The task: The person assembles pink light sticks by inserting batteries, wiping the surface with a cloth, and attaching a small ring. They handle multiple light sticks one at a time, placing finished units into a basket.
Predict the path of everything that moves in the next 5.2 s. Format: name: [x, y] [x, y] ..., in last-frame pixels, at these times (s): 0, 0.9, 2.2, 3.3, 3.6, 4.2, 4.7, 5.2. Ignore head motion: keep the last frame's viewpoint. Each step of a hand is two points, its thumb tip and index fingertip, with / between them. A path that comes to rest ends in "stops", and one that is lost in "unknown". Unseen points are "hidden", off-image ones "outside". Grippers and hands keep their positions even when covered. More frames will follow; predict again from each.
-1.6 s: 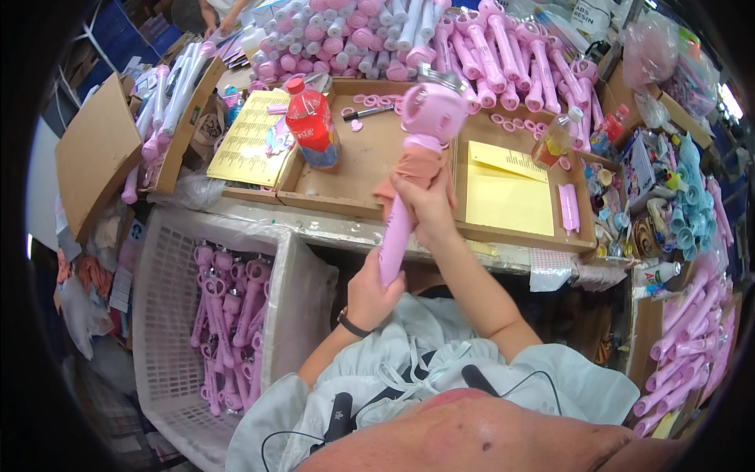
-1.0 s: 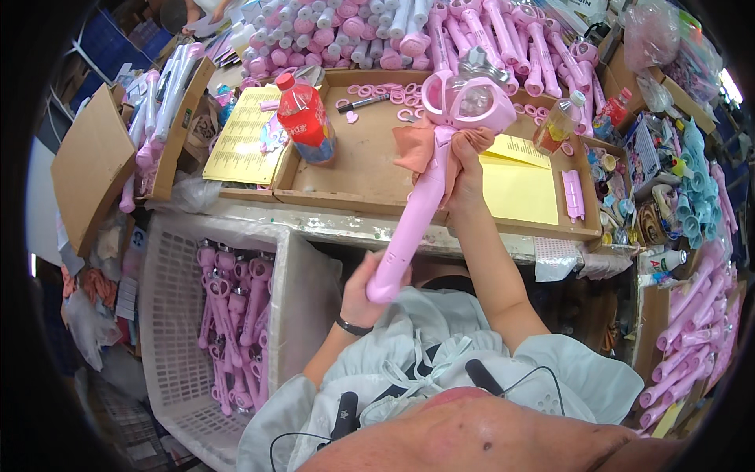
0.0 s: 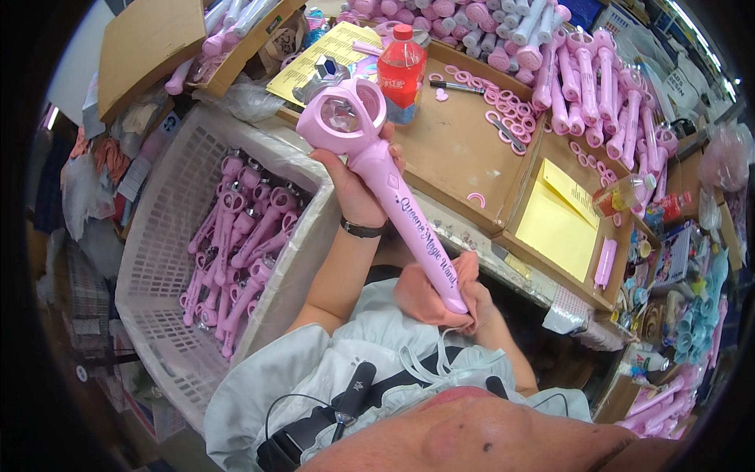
pink light stick with silver crown: [387, 186] [432, 234] [427, 247] [447, 237] [427, 201] [366, 203] [399, 178] [410, 188]
orange cloth: [429, 295] [498, 186] [487, 226] [502, 217] [469, 212] [486, 125] [477, 142] [477, 142]
left hand: [301, 160]/[373, 118] [444, 210]/[440, 179] [436, 227]/[455, 203] [458, 256]/[421, 180] [441, 241]/[410, 169] [348, 208]/[347, 147] [406, 186]/[403, 161] [390, 189]/[415, 160]
right hand: [462, 283]/[437, 264] [507, 180]/[490, 168] [498, 208]/[485, 187] [518, 211]/[500, 207] [439, 237]/[450, 216] [469, 150]/[497, 117] [408, 281]/[422, 250] [414, 290]/[429, 262]

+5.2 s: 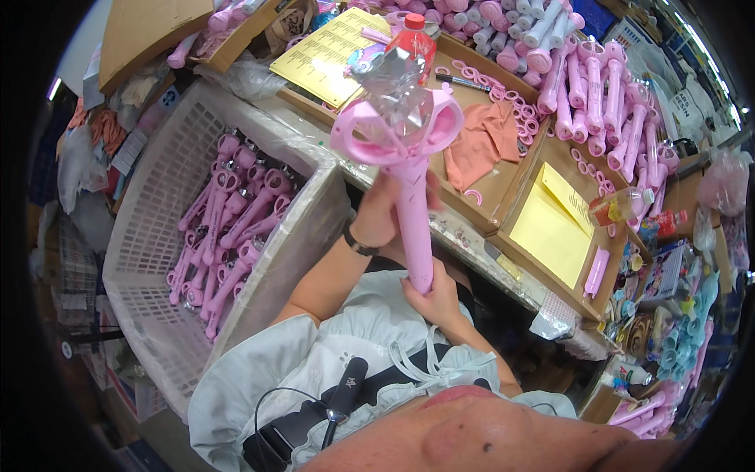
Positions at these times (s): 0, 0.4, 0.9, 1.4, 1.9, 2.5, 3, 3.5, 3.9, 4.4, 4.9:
pink light stick with silver crown: [408, 179] [405, 184] [417, 197] [420, 199] [412, 187] [396, 197] [359, 181] [369, 181] [376, 177] stops
left hand: [388, 178]/[416, 151] [420, 199]/[416, 162] [384, 147]/[370, 111] [375, 155]/[376, 119] [397, 149]/[367, 120] [331, 169]/[401, 142] [292, 145]/[371, 114] [324, 141]/[393, 133] [337, 138]/[402, 146] [347, 139]/[406, 146] [343, 142]/[404, 147]
right hand: [403, 283]/[421, 256] [406, 287]/[422, 260] [422, 313]/[417, 287] [434, 327]/[414, 300] [421, 282]/[438, 256] [424, 292]/[435, 258] [501, 403]/[479, 396] [494, 394]/[476, 384] [566, 202]/[571, 192] stops

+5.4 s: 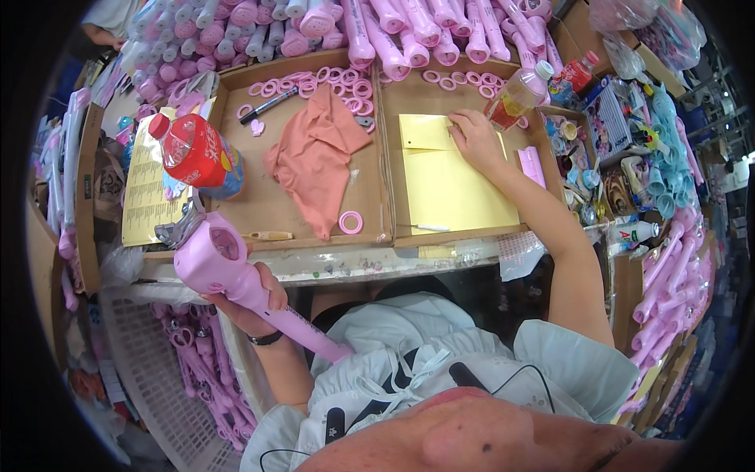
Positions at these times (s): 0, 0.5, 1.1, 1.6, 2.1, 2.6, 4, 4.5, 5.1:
pink light stick with silver crown: [250, 293] [248, 306] [232, 300] [242, 295] [256, 301] [269, 305] stops
clear label sticker with black text: hidden hidden hidden hidden [377, 274] [331, 269] stops
folded yellow sticker sheet: [455, 173] [455, 169] [452, 164] [454, 164] [436, 190] stops
left hand: [199, 298]/[245, 242] [197, 314]/[238, 251] [198, 368]/[170, 299] [223, 330]/[192, 293] [250, 316]/[234, 289] [260, 318]/[256, 289] stops
right hand: [452, 129]/[454, 119] [461, 127]/[464, 118] [472, 115]/[477, 107] [471, 123]/[469, 115] [398, 257]/[405, 247] [347, 262]/[358, 257] stops

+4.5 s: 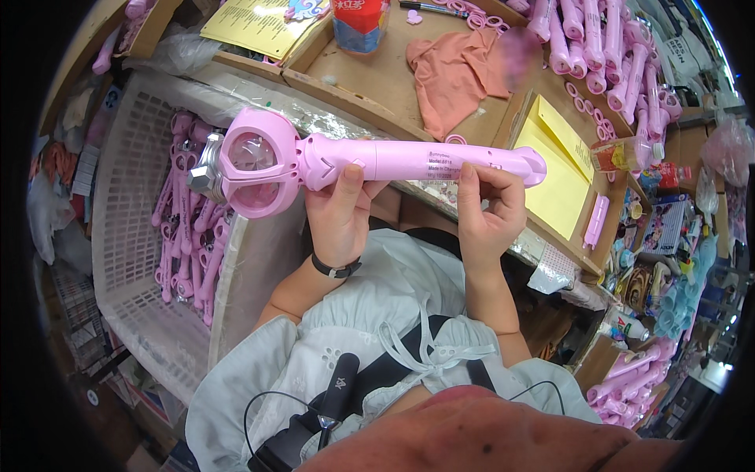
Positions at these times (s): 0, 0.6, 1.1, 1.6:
pink light stick with silver crown: [359, 159] [361, 159] [353, 168] [394, 46]
left hand: [340, 165]/[351, 138] [345, 166]/[352, 139] [357, 180]/[340, 142] [402, 93]/[356, 23]
right hand: [462, 170]/[473, 171] [461, 171]/[473, 172] [464, 170]/[498, 160] [431, 191]/[449, 158]

